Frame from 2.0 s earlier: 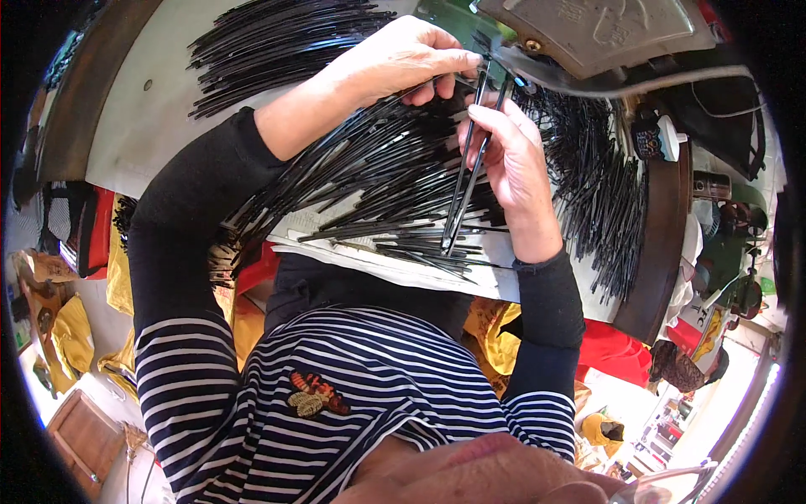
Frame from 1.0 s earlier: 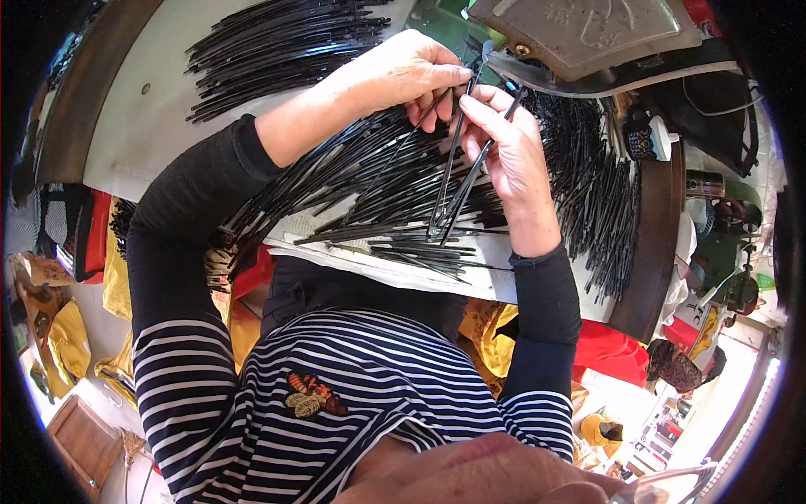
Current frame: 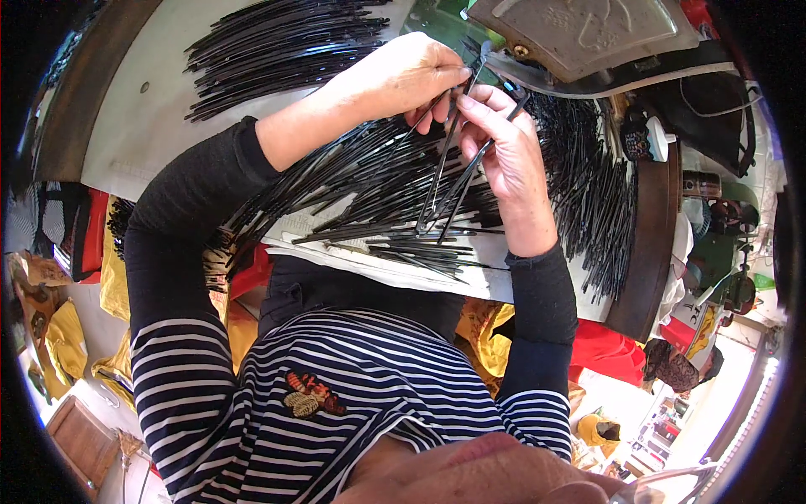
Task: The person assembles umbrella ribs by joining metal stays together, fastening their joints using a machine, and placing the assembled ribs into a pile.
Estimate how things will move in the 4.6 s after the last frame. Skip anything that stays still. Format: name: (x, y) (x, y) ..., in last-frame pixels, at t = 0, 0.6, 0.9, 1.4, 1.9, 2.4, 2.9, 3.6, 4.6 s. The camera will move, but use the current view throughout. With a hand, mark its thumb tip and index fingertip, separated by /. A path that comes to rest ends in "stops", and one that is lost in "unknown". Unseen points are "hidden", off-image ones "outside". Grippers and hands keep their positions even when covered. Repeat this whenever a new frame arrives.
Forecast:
bunch of assembled black umbrella ribs: (456, 154) (451, 152) (452, 153) (447, 152) (489, 169) hidden hidden hidden hidden
short thin metal stay: hidden hidden hidden hidden hidden (497, 139) (497, 139) (499, 162) (491, 156)
left hand: (475, 77)/(455, 97) (470, 76)/(449, 100) (474, 74)/(454, 98) (470, 71)/(446, 95) (485, 81)/(455, 96) (435, 158)/(423, 125) (404, 134)/(399, 130) (416, 123)/(407, 116) (447, 109)/(449, 108)
right hand: (468, 99)/(460, 102) (462, 97)/(457, 104) (468, 93)/(459, 100) (468, 89)/(456, 99) (492, 96)/(475, 112) (621, 170)/(632, 160) (522, 145)/(519, 140) (515, 149)/(514, 144) (499, 122)/(501, 114)

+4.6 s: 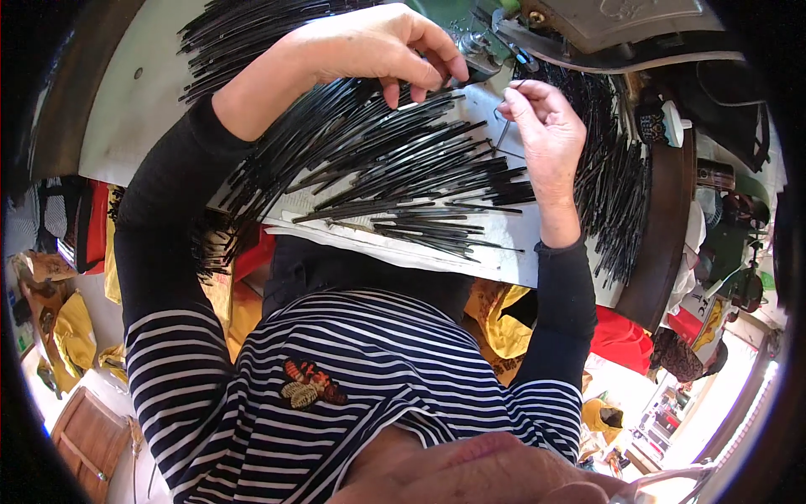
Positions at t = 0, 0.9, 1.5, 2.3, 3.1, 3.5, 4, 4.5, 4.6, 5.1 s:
short thin metal stay: (505, 129) (491, 98) (497, 80) (495, 123) (473, 63) (485, 66) (484, 69) hidden hidden hidden
long black umbrella rib: (422, 91) (416, 71) (408, 51) (477, 91) (480, 138) (485, 142) (491, 146) (444, 94) (434, 88) (438, 71)
long black umbrella rib: hidden hidden hidden hidden hidden (381, 71) (384, 65) (390, 83) (396, 97) (411, 71)
left hand: (455, 80)/(458, 80) (454, 59)/(441, 71) (458, 44)/(447, 51) (431, 57)/(421, 54) (436, 32)/(425, 37) (462, 43)/(450, 56) (463, 39)/(452, 51) (474, 52)/(460, 63) (464, 83)/(447, 88) (457, 79)/(441, 83)
right hand: (511, 96)/(513, 88) (488, 77)/(476, 78) (497, 65)/(480, 64) (548, 70)/(534, 61) (471, 93)/(456, 81) (470, 89)/(456, 78) (472, 87)/(456, 78) (443, 120)/(422, 123) (461, 101)/(446, 106) (506, 81)/(484, 63)

